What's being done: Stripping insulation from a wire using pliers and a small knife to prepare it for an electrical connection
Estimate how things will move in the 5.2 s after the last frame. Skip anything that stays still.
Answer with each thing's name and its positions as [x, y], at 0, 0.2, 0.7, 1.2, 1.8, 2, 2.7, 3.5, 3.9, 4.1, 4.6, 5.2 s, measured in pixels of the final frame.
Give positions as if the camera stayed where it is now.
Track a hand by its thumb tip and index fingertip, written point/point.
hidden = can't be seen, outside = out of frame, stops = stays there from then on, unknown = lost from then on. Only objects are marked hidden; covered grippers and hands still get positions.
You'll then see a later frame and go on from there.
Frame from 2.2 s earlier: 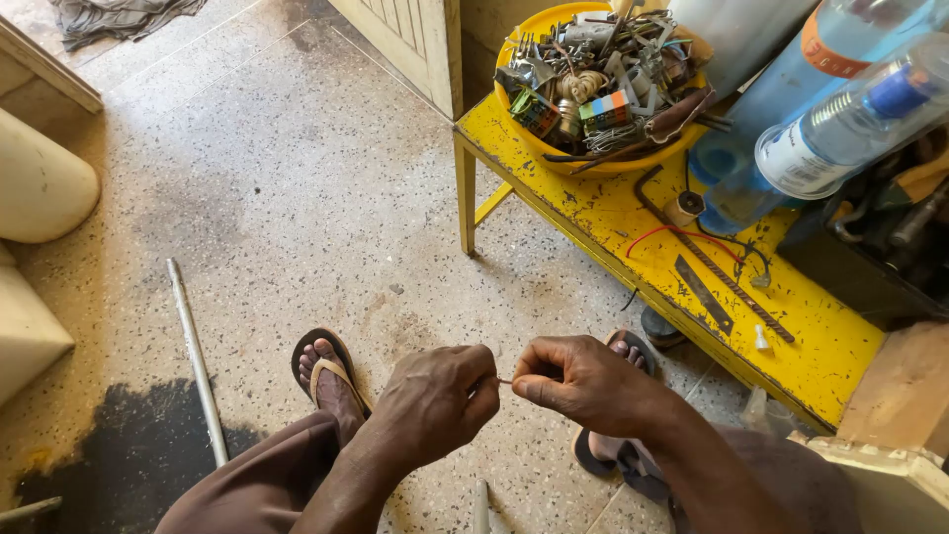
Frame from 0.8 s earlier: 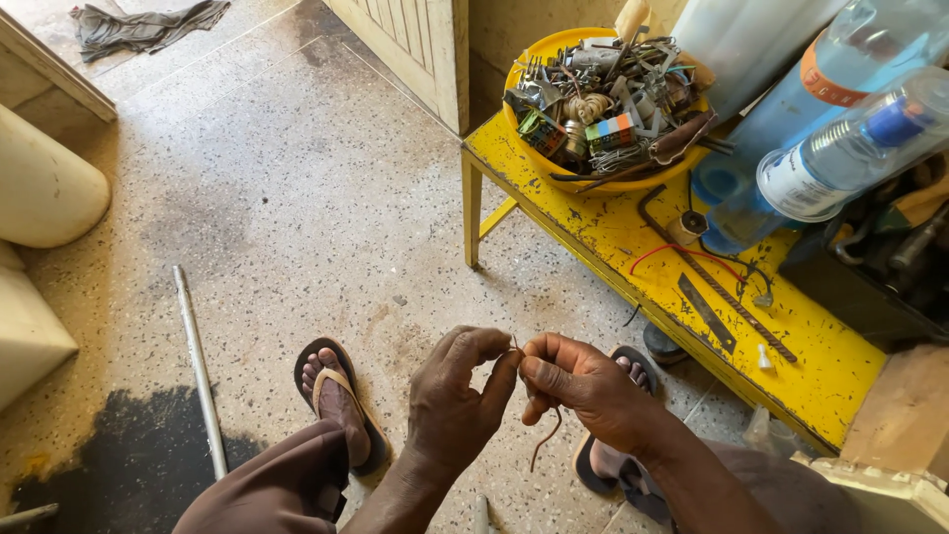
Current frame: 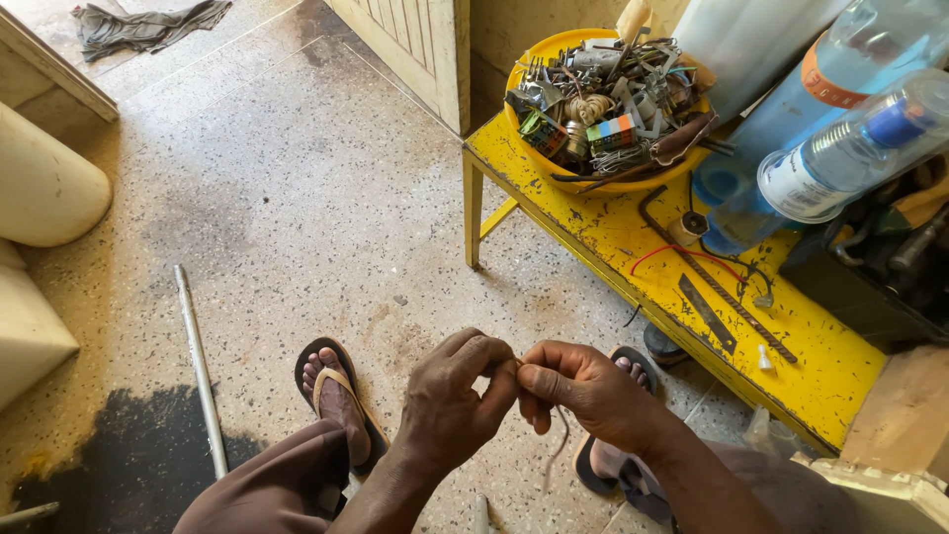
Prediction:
short brown insulated wire: [560, 412] [564, 406] [571, 405] [570, 402] [538, 382] [544, 404] [504, 371] [546, 392] [550, 400] [550, 397] [567, 415] [527, 332]
left hand: [510, 360]/[509, 366] [508, 367]/[507, 383] [521, 363]/[510, 336] [528, 363]/[523, 366] [523, 388]/[527, 392] [523, 410]/[526, 412] [488, 359]/[481, 373] [461, 332]/[497, 345] [507, 353]/[516, 345] [507, 349]/[508, 352] [510, 358]/[518, 360] [499, 362]/[520, 358]
right hand: [522, 375]/[522, 395] [527, 373]/[527, 371] [535, 357]/[537, 365] [541, 368]/[537, 363] [548, 385]/[541, 388] [547, 390]/[568, 426] [512, 384]/[518, 397] [517, 364]/[523, 369] [519, 367]/[521, 374] [519, 365]/[521, 373] [522, 366]/[518, 360] [535, 341]/[530, 345]

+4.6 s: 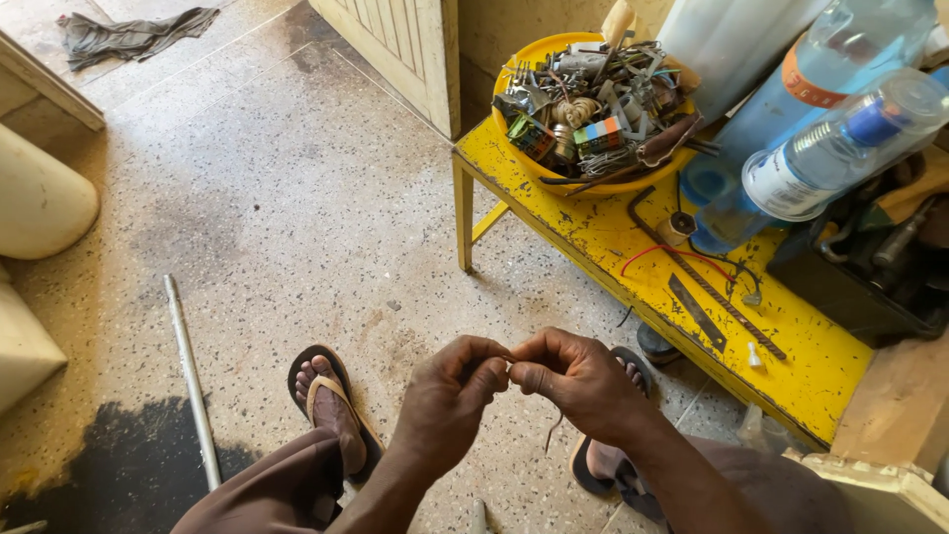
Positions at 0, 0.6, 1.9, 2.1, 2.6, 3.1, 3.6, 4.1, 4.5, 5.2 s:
short brown insulated wire: [559, 420] [517, 338] [513, 336] [509, 341] [520, 362] [515, 359] [527, 358] [524, 358] [526, 374] [542, 416]
left hand: [501, 364]/[508, 366] [490, 368]/[511, 364] [480, 333]/[509, 336] [478, 326]/[502, 336] [509, 355]/[515, 361] [504, 345]/[511, 376] [503, 368]/[512, 341] [514, 360]/[519, 387] [519, 372]/[524, 371] [553, 304]/[568, 287]
right hand: [513, 371]/[509, 365] [525, 346]/[520, 350] [518, 344]/[515, 349] [518, 349]/[514, 352] [527, 370]/[516, 367] [519, 371]/[519, 357] [533, 367]/[531, 357] [530, 367]/[526, 359] [530, 378]/[531, 375] [554, 422]/[546, 418]

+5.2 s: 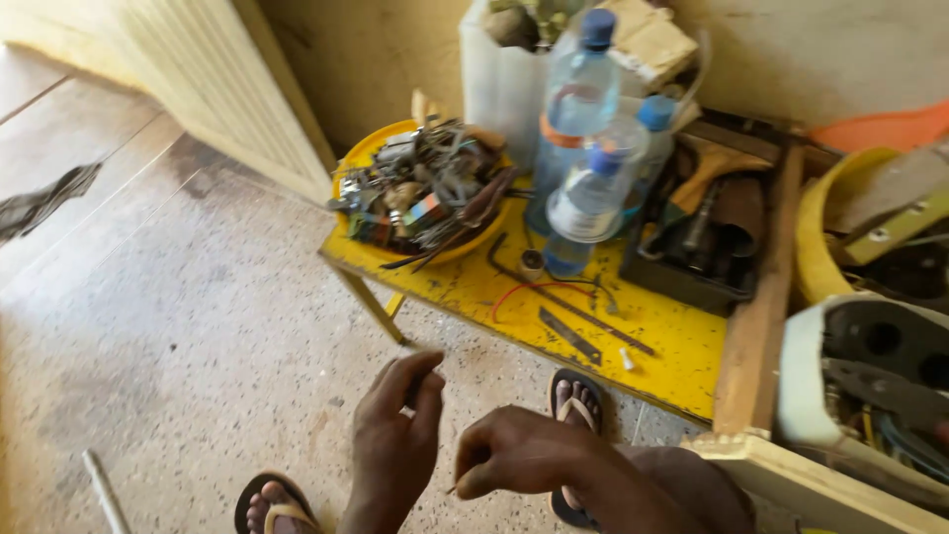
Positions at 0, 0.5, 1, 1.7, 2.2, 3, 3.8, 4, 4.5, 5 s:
short brown insulated wire: [452, 490] hidden hidden [448, 432] [446, 421] [418, 379] [420, 384] [413, 393] [410, 401] [408, 400]
small cream cylindrical motor: [531, 264] [530, 261] [503, 269] [365, 399] [377, 403] [378, 401] [383, 401] stops
left hand: [432, 377]/[442, 356] [540, 277]/[524, 256] [509, 292]/[492, 270] [382, 405]/[373, 369] [385, 410]/[386, 375] [396, 412]/[387, 369] [398, 406]/[390, 374] [395, 414]/[389, 373] stops
right hand: [461, 493]/[459, 489] [479, 466]/[475, 461] [492, 431]/[486, 429] [403, 379]/[399, 378] [406, 377]/[404, 381] [427, 378]/[428, 385] [431, 382]/[422, 386] [428, 386]/[416, 392] [425, 390]/[411, 398] [425, 390]/[409, 399]

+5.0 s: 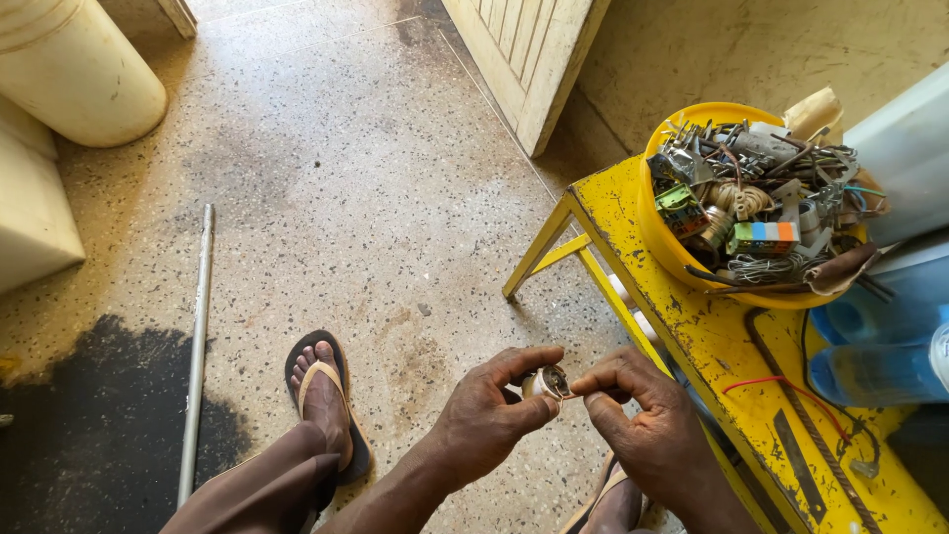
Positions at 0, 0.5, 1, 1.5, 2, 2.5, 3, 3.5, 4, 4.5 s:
short brown insulated wire: [571, 396] [572, 388] [571, 383] [567, 382] [565, 390] [567, 392] [561, 394] [562, 394] [564, 394] [608, 420]
left hand: [553, 403]/[563, 355] [556, 407]/[556, 358] [555, 398]/[544, 370] [556, 398]/[558, 354] [553, 388]/[555, 366] [562, 400]/[564, 361] [550, 397]/[552, 344] [548, 399]/[545, 336] [549, 395]/[558, 357] [545, 394]/[560, 370]
right hand: [595, 399]/[574, 396] [585, 391]/[575, 383] [576, 388]/[571, 381] [574, 389]/[573, 381] [566, 402]/[570, 397] [566, 402]/[578, 383] [562, 406]/[561, 379] [556, 407]/[552, 387] [558, 403]/[558, 374] [558, 402]/[560, 376]

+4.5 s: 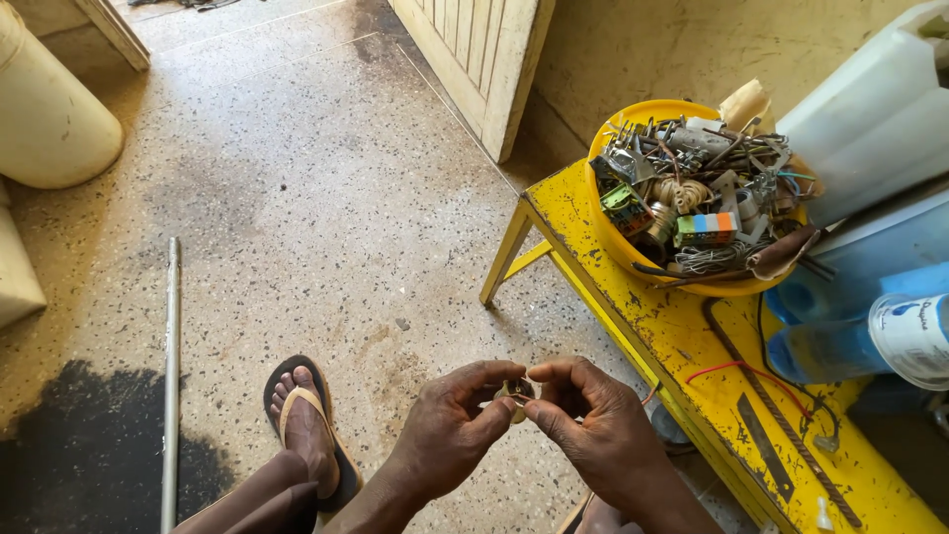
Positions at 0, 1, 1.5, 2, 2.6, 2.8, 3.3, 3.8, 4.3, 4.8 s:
short brown insulated wire: [578, 420] [533, 403] [528, 401] [526, 405] [518, 413] [514, 407] [508, 405] [539, 386] [561, 369] [570, 368]
small cream cylindrical motor: [515, 398] [514, 394] [516, 396] [516, 402] [509, 408] [508, 398] [501, 402] [490, 382] [502, 378] [509, 394]
left hand: [512, 401]/[526, 375] [508, 409]/[509, 402] [503, 393]/[514, 394] [503, 395]/[517, 390] [494, 396]/[503, 400] [494, 397]/[500, 402] [491, 402]/[494, 402] [479, 377]/[485, 381] [488, 377]/[487, 379] [496, 389]/[503, 390]
right hand: [528, 407]/[528, 381] [536, 412]/[525, 403] [537, 407]/[533, 409] [532, 412]/[535, 413] [522, 418]/[528, 413] [520, 414]/[524, 413] [515, 411]/[518, 412] [543, 399]/[548, 367] [506, 391]/[514, 356] [520, 387]/[520, 382]

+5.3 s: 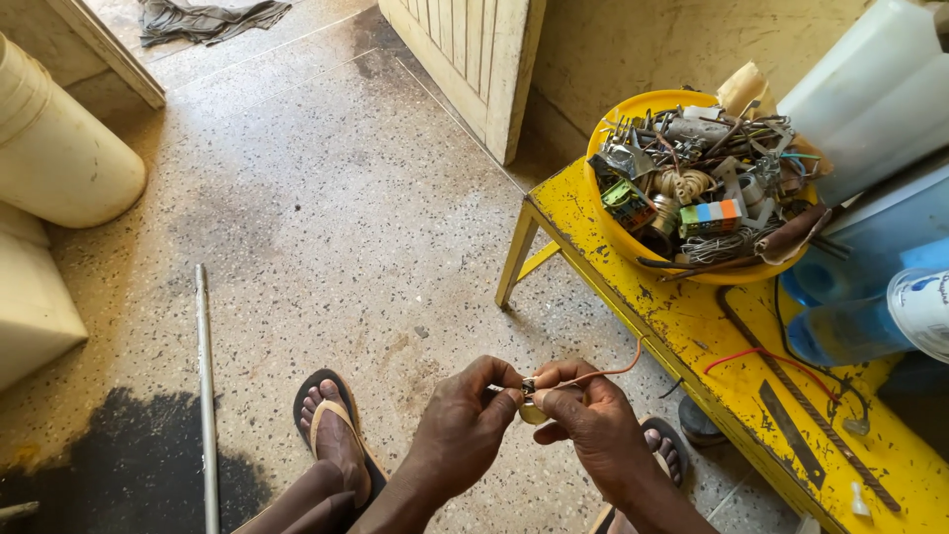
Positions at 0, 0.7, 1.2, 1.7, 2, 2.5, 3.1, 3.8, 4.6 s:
short brown insulated wire: [596, 374] [610, 369] [610, 373] [602, 371] [583, 360] [593, 361] [536, 386] [546, 484] [493, 413]
small cream cylindrical motor: [532, 400] [537, 377] [528, 378] [531, 397] [536, 396] [535, 418] [540, 426] [546, 410] [546, 389]
left hand: [516, 392]/[518, 399] [522, 384]/[528, 377] [515, 393]/[513, 395] [507, 401]/[506, 412] [507, 404]/[505, 410] [508, 407]/[507, 415] [507, 418]/[504, 419] [511, 415]/[508, 424] [500, 379]/[510, 386]
right hand: [540, 397]/[537, 387] [546, 387]/[550, 375] [536, 389]/[536, 379] [541, 403]/[531, 391] [527, 418]/[528, 378] [536, 406]/[523, 392] [547, 374]/[529, 415] [549, 372]/[549, 415] [534, 411]/[533, 375]

